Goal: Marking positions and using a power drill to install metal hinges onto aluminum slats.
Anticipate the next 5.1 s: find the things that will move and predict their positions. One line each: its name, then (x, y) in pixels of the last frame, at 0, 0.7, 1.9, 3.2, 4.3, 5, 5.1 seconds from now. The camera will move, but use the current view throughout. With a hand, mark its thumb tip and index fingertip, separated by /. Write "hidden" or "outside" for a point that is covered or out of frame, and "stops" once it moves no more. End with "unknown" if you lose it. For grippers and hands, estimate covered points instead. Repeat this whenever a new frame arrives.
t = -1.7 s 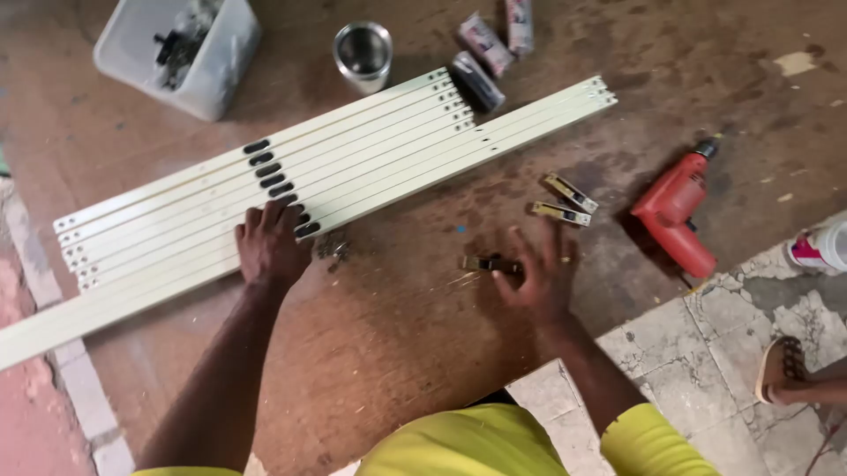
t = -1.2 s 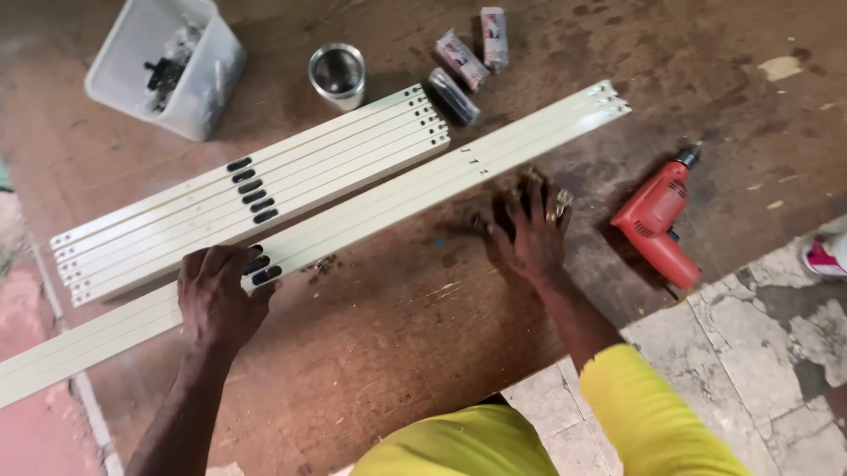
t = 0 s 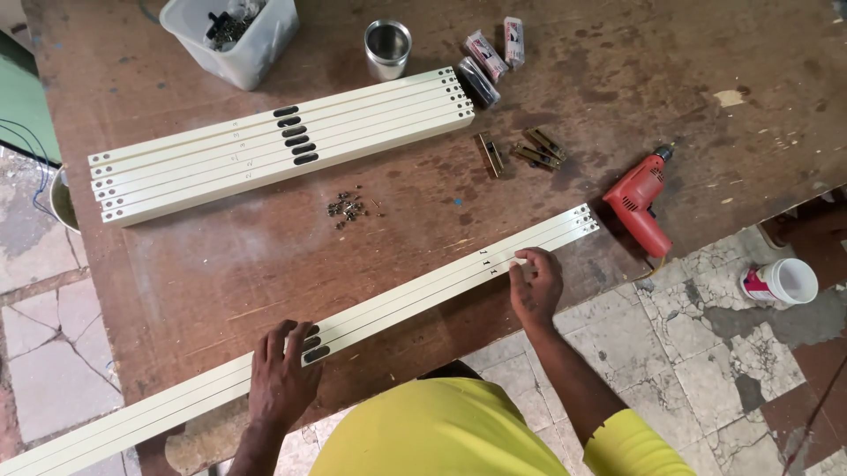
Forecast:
bundle of three long cream aluminum slats: (307, 346) (314, 348) (350, 322) (211, 346) (328, 299) (348, 305) (346, 304)
brass hinge piece: (491, 155) (483, 164) (471, 163) (483, 158) stops
brass hinge piece: (535, 157) (535, 157) (487, 142) (503, 140) stops
left hand: (320, 364)/(306, 323) (327, 365)/(308, 324) (349, 343)/(332, 297) (137, 341)/(153, 341) (320, 323)/(290, 291) (337, 340)/(299, 306) (343, 358)/(305, 324)
right hand: (514, 263)/(519, 256) (493, 166)/(480, 143) (475, 171)/(474, 156) (471, 267)/(448, 237) (517, 253)/(500, 221) (431, 289)/(424, 277) (437, 289)/(425, 280)

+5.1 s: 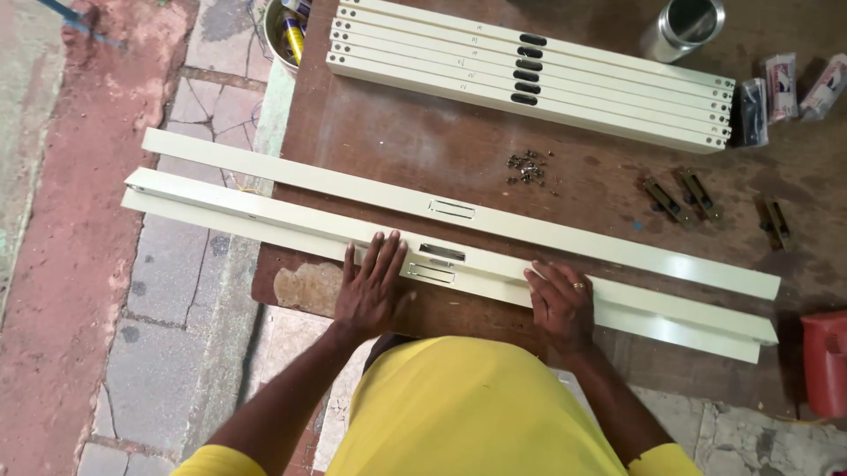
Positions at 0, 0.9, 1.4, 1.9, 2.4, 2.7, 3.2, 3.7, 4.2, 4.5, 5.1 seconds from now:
bundle of three long cream aluminum slats: (443, 249) (419, 246) (408, 247) (403, 243) stops
small cream aluminum cutout strip: (453, 209) (453, 209) (454, 227) (451, 242) (446, 261) (586, 98) (564, 25) stops
left hand: (413, 293)/(400, 243) (405, 283)/(414, 208) stops
right hand: (532, 288)/(527, 272) (470, 262)/(469, 251) (454, 211)/(467, 220) (434, 239)/(457, 228) (463, 267)/(472, 277) (521, 199)/(526, 179) (455, 243)/(465, 235) (440, 224)/(443, 230) (427, 237)/(437, 227) (431, 232)/(436, 224) (441, 232)/(451, 232)

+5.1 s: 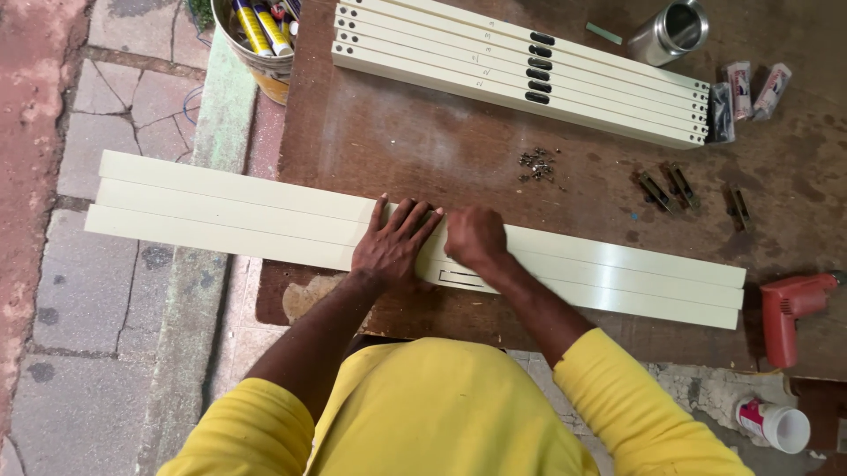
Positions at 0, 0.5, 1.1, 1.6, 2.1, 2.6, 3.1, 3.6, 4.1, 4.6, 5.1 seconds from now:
left hand: (433, 292)/(437, 209) (420, 253)/(436, 209) (439, 289)/(438, 208) (430, 290)/(438, 209) (433, 289)/(438, 209) (432, 289)/(439, 209) (439, 288)/(442, 208) (428, 284)/(442, 209) (427, 273)/(441, 208) (438, 285)/(440, 208) (440, 287)/(443, 209)
right hand: (452, 229)/(461, 228) (444, 208)/(448, 210) (501, 240)/(489, 235) (482, 270)/(480, 262) (471, 287)/(480, 254) (470, 257)/(476, 259) (452, 256)/(462, 231) (461, 252)/(468, 252) (453, 259)/(458, 263) (511, 188)/(516, 150) (488, 261)/(470, 258)

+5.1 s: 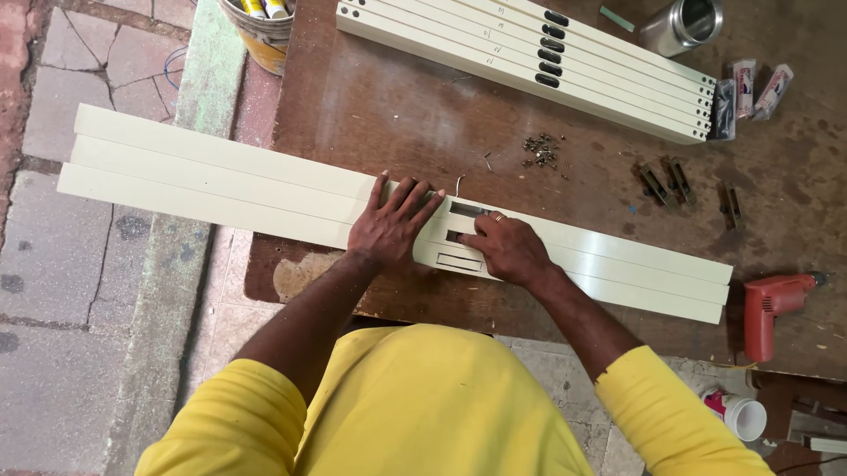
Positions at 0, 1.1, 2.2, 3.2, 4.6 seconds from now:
right hand: (482, 245)/(463, 242) (484, 249)/(486, 243) (486, 251)/(468, 240) (496, 235)/(508, 236) (492, 218)/(474, 211)

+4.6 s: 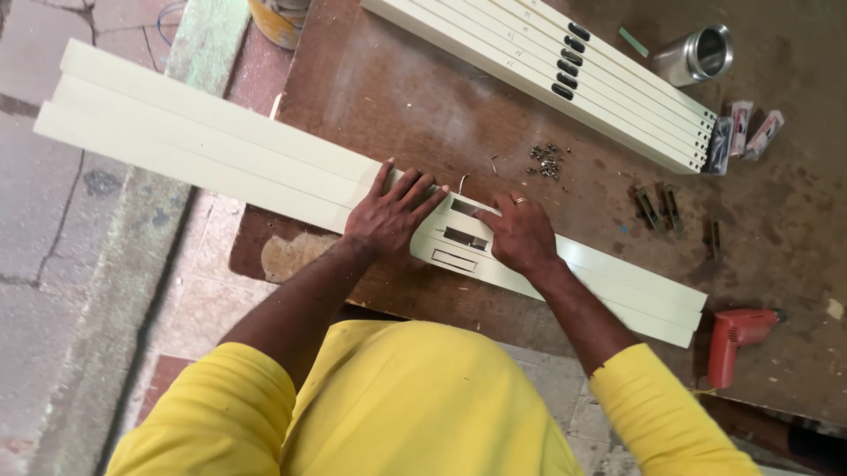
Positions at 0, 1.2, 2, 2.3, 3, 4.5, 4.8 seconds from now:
right hand: (494, 223)/(476, 215) (492, 220)/(503, 219) (494, 223)/(499, 220) (495, 223)/(498, 224) (488, 247)/(480, 247) (491, 255)/(472, 245) (459, 272)/(460, 259)

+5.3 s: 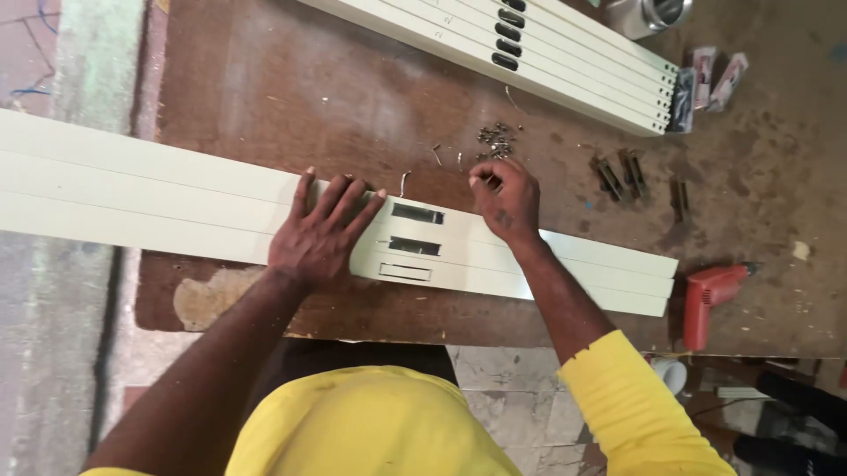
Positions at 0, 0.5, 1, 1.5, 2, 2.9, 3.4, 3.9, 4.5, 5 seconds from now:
bundle of three long cream aluminum slats: (364, 234) (366, 236) (363, 249) (361, 240) (359, 245) stops
small cream aluminum cutout strip: (581, 17) (581, 17) (543, 24) (430, 267) (436, 281) (427, 276) (437, 286) (499, 216) (487, 173) (487, 173)
small cream aluminum cutout strip: (405, 272) (405, 272) (405, 272) (405, 272) (405, 272) (405, 272) (447, 297) (441, 300) (429, 307) (492, 190)
left hand: (379, 280)/(378, 189) (357, 257)/(383, 188) (365, 281)/(383, 199) (387, 291)/(384, 194) (380, 294)/(383, 198) (372, 296)/(381, 202) (369, 291)/(380, 200) (375, 296)/(381, 205) stops
right hand: (474, 179)/(476, 174) (571, 32)/(566, 23) (535, 36)/(536, 37) (434, 273)/(431, 265) (445, 283)/(442, 282) (435, 272)/(444, 272) (439, 274)/(448, 272) (495, 226)/(490, 197) (439, 321)/(441, 326) (470, 287)/(466, 261)

